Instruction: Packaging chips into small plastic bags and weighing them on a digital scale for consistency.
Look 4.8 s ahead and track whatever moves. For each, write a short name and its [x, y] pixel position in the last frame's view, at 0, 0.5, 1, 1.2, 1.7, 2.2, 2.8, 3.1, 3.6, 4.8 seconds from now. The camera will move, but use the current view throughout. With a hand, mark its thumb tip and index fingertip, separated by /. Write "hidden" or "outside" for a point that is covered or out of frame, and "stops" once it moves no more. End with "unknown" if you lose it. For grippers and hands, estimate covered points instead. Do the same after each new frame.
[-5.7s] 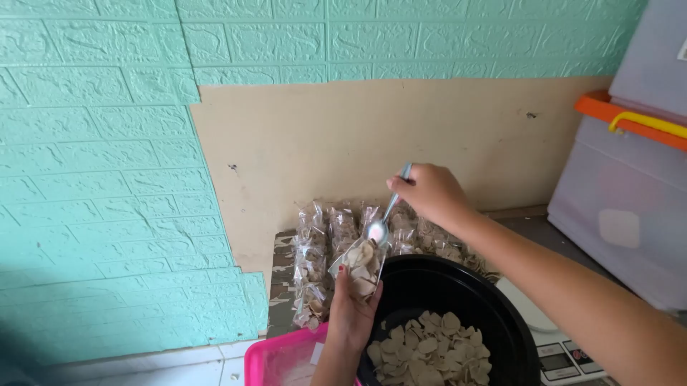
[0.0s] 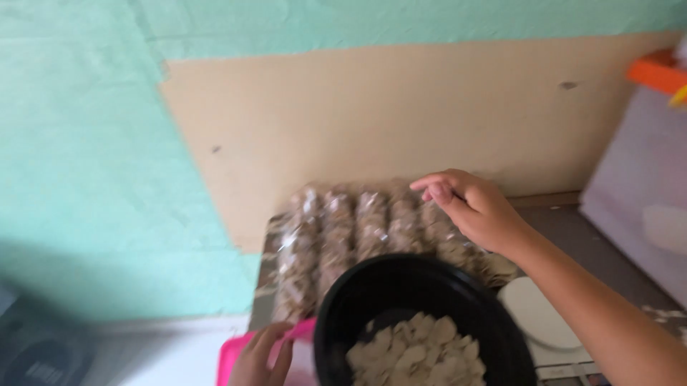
metal spoon: hidden hidden hidden hidden hidden [404, 286] [444, 270] [438, 270] [436, 251] [478, 214]
small clear plastic bag for chips: hidden hidden hidden hidden [273, 382] [328, 320] [386, 251] [389, 261] [393, 277] [398, 293]
left hand: [290, 344]/[293, 329] outside/[282, 385] outside/[271, 375] outside/[290, 385] outside [283, 319]/[296, 305] [423, 326]/[420, 281] [377, 261]/[362, 237] [381, 268]/[379, 266] [388, 279]/[380, 282]
right hand: [437, 186]/[417, 190] [313, 285]/[307, 277] [335, 267]/[330, 267] [335, 272]/[328, 271] [328, 278]/[324, 278] [354, 236]/[366, 266] [405, 232]/[407, 243] [401, 237]/[408, 251] [455, 205]/[432, 223] [472, 197]/[466, 204]

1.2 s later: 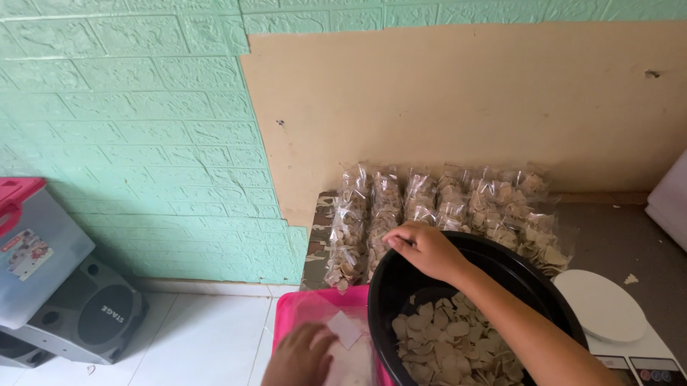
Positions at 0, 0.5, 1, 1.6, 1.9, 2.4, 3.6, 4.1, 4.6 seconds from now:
metal spoon: hidden hidden [459, 258] [495, 250] [491, 249] [488, 233] [537, 199] [491, 224] [470, 231]
small clear plastic bag for chips: hidden [312, 341] [407, 269] [442, 226] [442, 236] [445, 251] [446, 268] [447, 269] [460, 259]
left hand: [332, 356]/[336, 341] [368, 372]/[363, 370] [369, 263]/[378, 255] [479, 293]/[477, 254] [431, 235]/[416, 213] [434, 242]/[432, 241] [437, 254]/[429, 257] [438, 255]/[433, 258] [446, 252]/[457, 246]
right hand: [392, 241]/[383, 241] [386, 245]/[380, 246] [415, 208]/[424, 237] [459, 212]/[459, 223] [457, 215]/[461, 229] [512, 190]/[486, 205] [533, 182]/[524, 189] [523, 185]/[509, 206] [479, 211]/[476, 220]

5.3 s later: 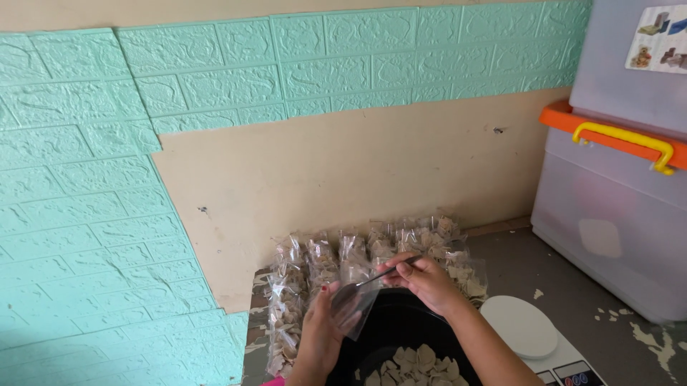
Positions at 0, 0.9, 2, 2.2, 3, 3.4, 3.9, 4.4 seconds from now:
metal spoon: [372, 279] [397, 267] [388, 349] [387, 345] [369, 339] [368, 334] [383, 325] [429, 262]
small clear plastic bag for chips: [355, 303] [349, 302] [350, 303] [349, 302] [347, 302] [345, 300] [341, 297] [348, 313]
left hand: [325, 290]/[344, 284] [321, 290]/[349, 293] [321, 293]/[347, 290] [320, 293]/[346, 289] [319, 293]/[345, 291] [315, 294]/[341, 290] [311, 294]/[337, 288] [317, 310]/[345, 301]
right hand: [395, 269]/[385, 269] [418, 246]/[408, 245] [377, 336]/[377, 335] [377, 329]/[378, 331] [365, 316]/[364, 318] [366, 313]/[366, 314] [380, 300]/[379, 301] [428, 244]/[424, 242]

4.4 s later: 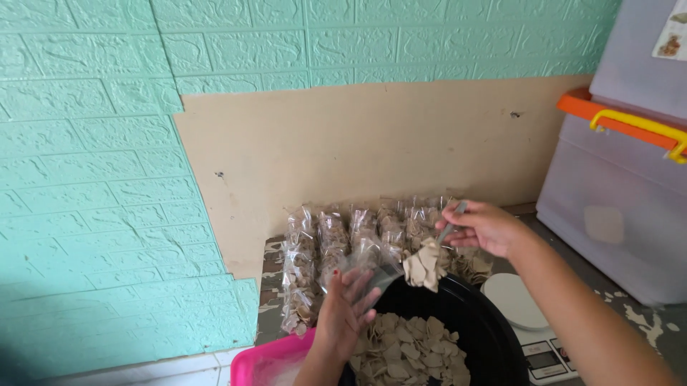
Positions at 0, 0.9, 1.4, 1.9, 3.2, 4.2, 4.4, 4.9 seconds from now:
metal spoon: [442, 236] [420, 235] [427, 276] [437, 253] [412, 205] [390, 305] stops
small clear plastic bag for chips: [363, 279] [370, 294] [364, 294] [375, 290] [359, 282] [344, 288] stops
left hand: [334, 274]/[360, 268] [344, 284]/[371, 279] [345, 280]/[364, 276] [342, 279]/[367, 274] [330, 274]/[361, 265] [307, 291]/[339, 276] [302, 294]/[342, 278] [301, 295]/[339, 276]
right hand: [444, 218]/[439, 217] [436, 210]/[431, 208] [440, 256]/[434, 253] [455, 233]/[453, 232] [430, 186]/[425, 183] [389, 281]/[386, 288] [395, 284]/[390, 286] [395, 281]/[391, 282]

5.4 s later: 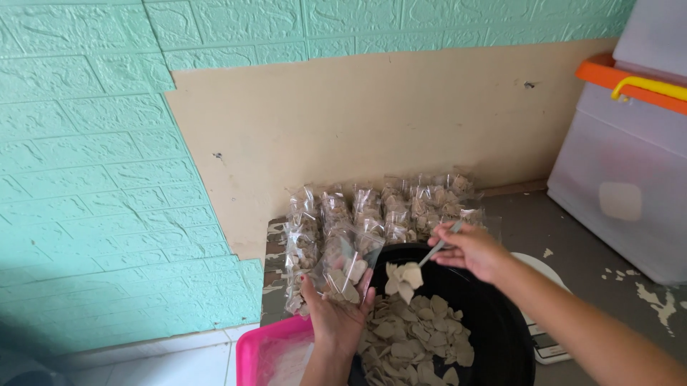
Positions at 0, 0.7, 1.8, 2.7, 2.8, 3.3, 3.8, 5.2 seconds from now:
metal spoon: [428, 256] [385, 214] [400, 284] [423, 267] [434, 252] [390, 216] [402, 189] [408, 272]
left hand: [304, 277]/[343, 259] [309, 274]/[354, 261] [324, 276]/[336, 265] [309, 277]/[338, 263] [310, 276]/[338, 263] [313, 275]/[339, 261] [310, 275]/[339, 258] [312, 284]/[328, 272]
right hand: [440, 234]/[432, 233] [398, 190]/[390, 188] [405, 265]/[400, 266] [433, 248]/[426, 247] [444, 232]/[436, 231] [400, 196]/[392, 192] [426, 166]/[418, 160] [403, 258]/[395, 253]

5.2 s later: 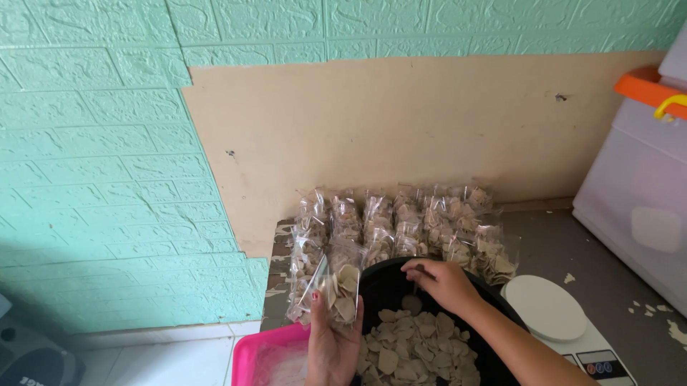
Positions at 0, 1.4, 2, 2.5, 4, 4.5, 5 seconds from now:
metal spoon: [415, 287] [430, 222] [398, 206] hidden hidden hidden hidden
small clear plastic bag for chips: [338, 285] [351, 287] [334, 292] [345, 297] [564, 283] [545, 300] [550, 304]
left hand: [314, 294]/[331, 281] [333, 287]/[346, 279] [309, 290]/[334, 270] [320, 298]/[340, 282] [330, 297]/[342, 288] stops
right hand: [411, 273]/[403, 267] [450, 196]/[444, 196] [425, 185]/[417, 176] [393, 285]/[377, 263] [568, 277]/[577, 288] [561, 297]/[568, 298] [619, 306]/[616, 312]

